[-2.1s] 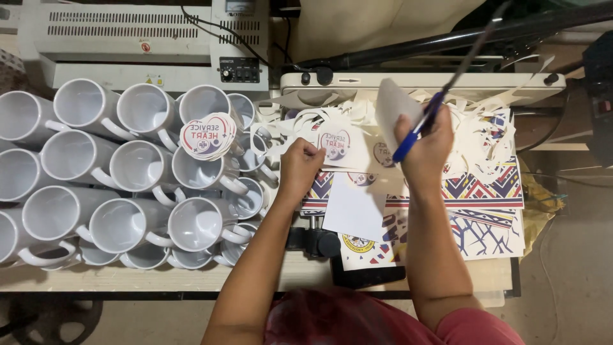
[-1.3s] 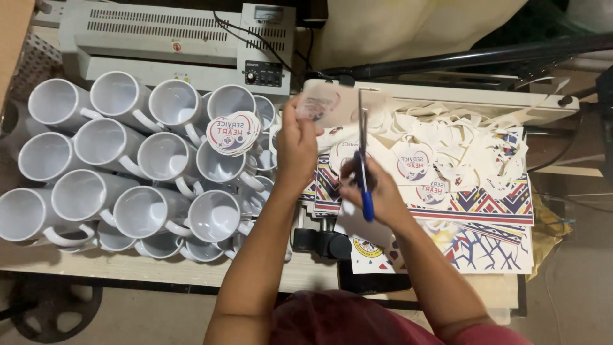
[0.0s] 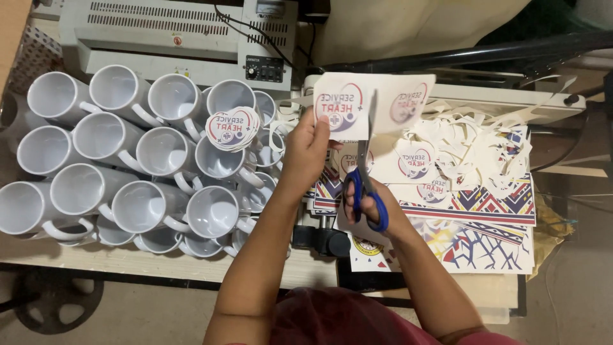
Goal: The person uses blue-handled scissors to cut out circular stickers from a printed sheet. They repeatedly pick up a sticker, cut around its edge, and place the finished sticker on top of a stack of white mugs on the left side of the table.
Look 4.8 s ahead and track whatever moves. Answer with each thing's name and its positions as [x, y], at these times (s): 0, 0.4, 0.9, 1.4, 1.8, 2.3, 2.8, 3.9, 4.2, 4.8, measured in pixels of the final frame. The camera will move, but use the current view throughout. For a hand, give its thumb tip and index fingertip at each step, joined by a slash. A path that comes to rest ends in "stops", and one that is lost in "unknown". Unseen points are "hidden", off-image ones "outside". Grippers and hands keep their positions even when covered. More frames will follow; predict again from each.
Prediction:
blue-handled scissors: [362, 167] [361, 166] [357, 165] [344, 173] [352, 162] [354, 159] [362, 153] [374, 152] stops
Service Heart paper sticker: [339, 106] [343, 118] [337, 117] [328, 101] [338, 100] [337, 98] [349, 102] [351, 105] [353, 118] [356, 115]
Service Heart paper sticker: [408, 103] [400, 115] [375, 129] stops
left hand: [326, 116]/[337, 111] [332, 126]/[343, 120] [325, 126]/[337, 121] [315, 118]/[332, 113] [333, 123]/[349, 136] [334, 121]/[342, 138] [342, 125]/[340, 142] [336, 122]/[342, 126] [336, 130]/[333, 142] [337, 126]/[332, 137]
right hand: [363, 203]/[351, 195] [358, 189]/[351, 191] [355, 188]/[349, 193] [352, 209]/[329, 197] [360, 199]/[331, 184] [349, 193]/[343, 187] [364, 187]/[348, 177] [368, 187]/[367, 179] [383, 192]/[370, 179] [384, 192]/[363, 175]

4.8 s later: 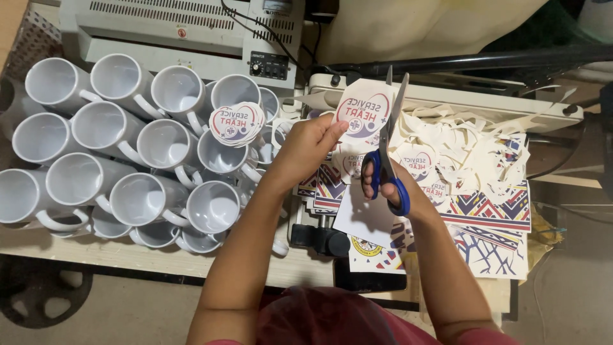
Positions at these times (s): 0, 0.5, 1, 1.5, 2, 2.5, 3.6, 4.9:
blue-handled scissors: [383, 151] [385, 152] [386, 160] [390, 173] [378, 177] [371, 170] [377, 162] [380, 170]
Service Heart paper sticker: [363, 114] [362, 117] [357, 124] [348, 128] [341, 126] [356, 131] [357, 134] [347, 134]
left hand: [345, 124]/[338, 135] [344, 127]/[338, 137] [335, 122]/[336, 127] [333, 113]/[332, 122] [339, 136]/[338, 132] [353, 137]/[355, 138] [345, 132]/[339, 149] [342, 126]/[335, 131]
right hand: [389, 191]/[367, 174] [382, 188]/[375, 176] [396, 202]/[379, 186] [392, 209]/[390, 195] [379, 214]/[377, 198] [380, 206]/[362, 194] [381, 202]/[369, 186] [382, 206]/[378, 191]

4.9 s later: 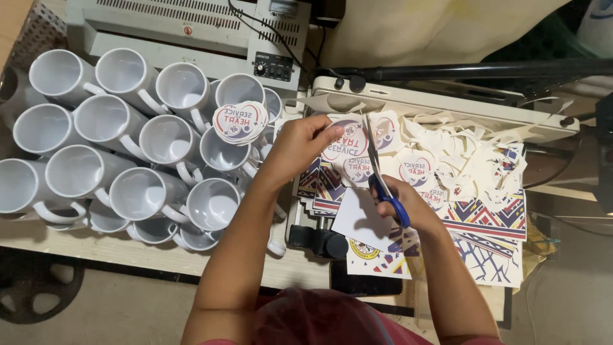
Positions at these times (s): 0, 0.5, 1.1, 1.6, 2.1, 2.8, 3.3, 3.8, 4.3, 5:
blue-handled scissors: [377, 176] [370, 177] [370, 175] [377, 172] [379, 174] [378, 178] [359, 100] [257, 79] [282, 82] [396, 111]
Service Heart paper sticker: [346, 140] [347, 140] [347, 143] [353, 141] [348, 134] [350, 134] [321, 135] [236, 119] [245, 117] [233, 113]
left hand: [342, 131]/[334, 136] [341, 123]/[336, 122] [339, 126]/[336, 123] [355, 146]/[355, 144] [347, 138]/[352, 137] [343, 135]/[339, 139] [314, 128]/[317, 116] [225, 109]/[218, 99] [248, 146]/[231, 95] [350, 150]/[348, 123]
right hand: [378, 212]/[375, 197] [378, 215]/[362, 200] [366, 210]/[365, 200] [383, 213]/[370, 195] [376, 212]/[376, 198] [372, 208]/[375, 204] [329, 125]/[340, 118] [239, 99]/[256, 90] [259, 95]/[273, 96] [374, 122]/[390, 122]

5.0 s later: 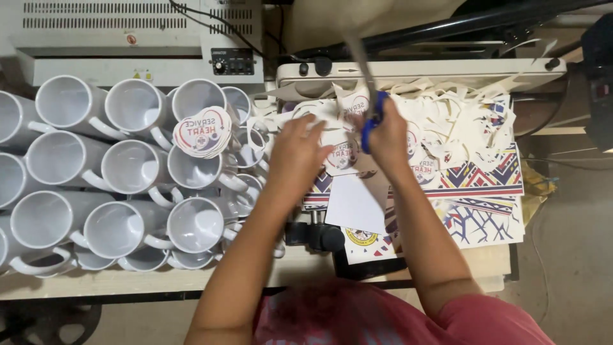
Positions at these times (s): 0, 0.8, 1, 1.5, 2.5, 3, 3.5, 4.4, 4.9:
blue-handled scissors: [374, 99] [415, 101] [431, 95] [432, 102] [338, 161] [347, 147] [355, 146] [370, 145] [382, 151]
Service Heart paper sticker: [355, 105] [379, 110] [386, 113] [334, 70] [318, 64] [336, 74] [343, 80] [345, 99] [349, 114]
left hand: [331, 151]/[324, 123] [367, 138]/[369, 128] [376, 133]/[365, 115] [328, 95]/[329, 96] [307, 98]/[305, 100] [322, 106]/[319, 106] [325, 108]/[325, 106] [319, 111]/[327, 107] [324, 121]/[328, 126]
right hand: [353, 115]/[370, 111] [388, 113]/[399, 111] [403, 116]/[413, 109] [394, 134]/[404, 114] [335, 199]/[329, 182] [348, 183]/[333, 166] [353, 177]/[343, 163] [363, 181]/[363, 170] [380, 189]/[375, 173]

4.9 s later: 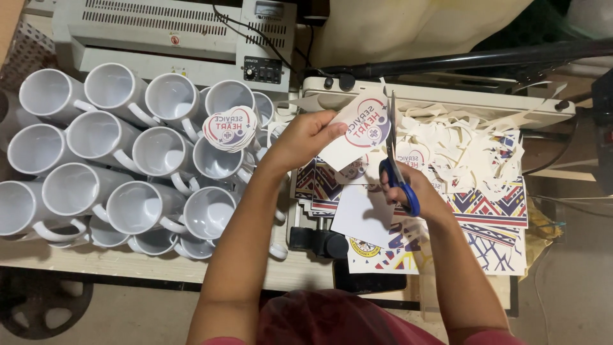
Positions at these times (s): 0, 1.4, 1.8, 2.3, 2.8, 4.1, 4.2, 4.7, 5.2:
blue-handled scissors: [393, 161] [399, 170] [398, 171] [390, 168] [395, 158] [390, 142] [389, 142] [387, 145] [368, 136]
Service Heart paper sticker: [367, 123] [365, 145] [360, 145] [372, 126] [372, 124] [362, 100] [358, 101] [356, 110] [353, 105]
left hand: [344, 126]/[346, 132] [344, 145]/[344, 151] [334, 119]/[341, 124] [364, 148]/[361, 126] [366, 133]/[375, 140] [352, 95]/[354, 99] [349, 95]/[352, 99] [352, 98]/[346, 105] [348, 95]/[348, 101]
right hand: [388, 195]/[384, 182] [414, 209]/[400, 194] [401, 209]/[401, 194] [384, 196]/[387, 191] [396, 190]/[383, 180] [391, 182]/[383, 165] [389, 182]/[385, 166] [394, 186]/[385, 169] [378, 171]/[359, 164]

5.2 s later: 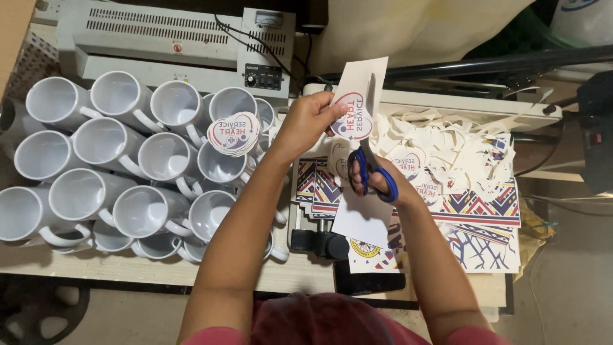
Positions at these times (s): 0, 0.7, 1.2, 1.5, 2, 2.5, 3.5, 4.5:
blue-handled scissors: [365, 146] [370, 151] [373, 155] [369, 152] [371, 148] [369, 158] [372, 177] [330, 112]
Service Heart paper sticker: [351, 117] [339, 124] [334, 126] [333, 125] [336, 109] [335, 124] [342, 131] [288, 141]
left hand: [346, 107]/[346, 113] [340, 112]/[334, 121] [341, 112]/[335, 118] [339, 113]/[334, 118] [330, 113]/[331, 105] [330, 127]/[332, 130] [329, 124]/[331, 116] [280, 144]/[276, 120]
right hand: [376, 179]/[356, 173] [366, 183]/[367, 171] [372, 191]/[371, 173] [372, 192]/[370, 175] [369, 189]/[368, 172] [373, 197]/[366, 181] [370, 210]/[371, 202] [298, 139]/[309, 133]

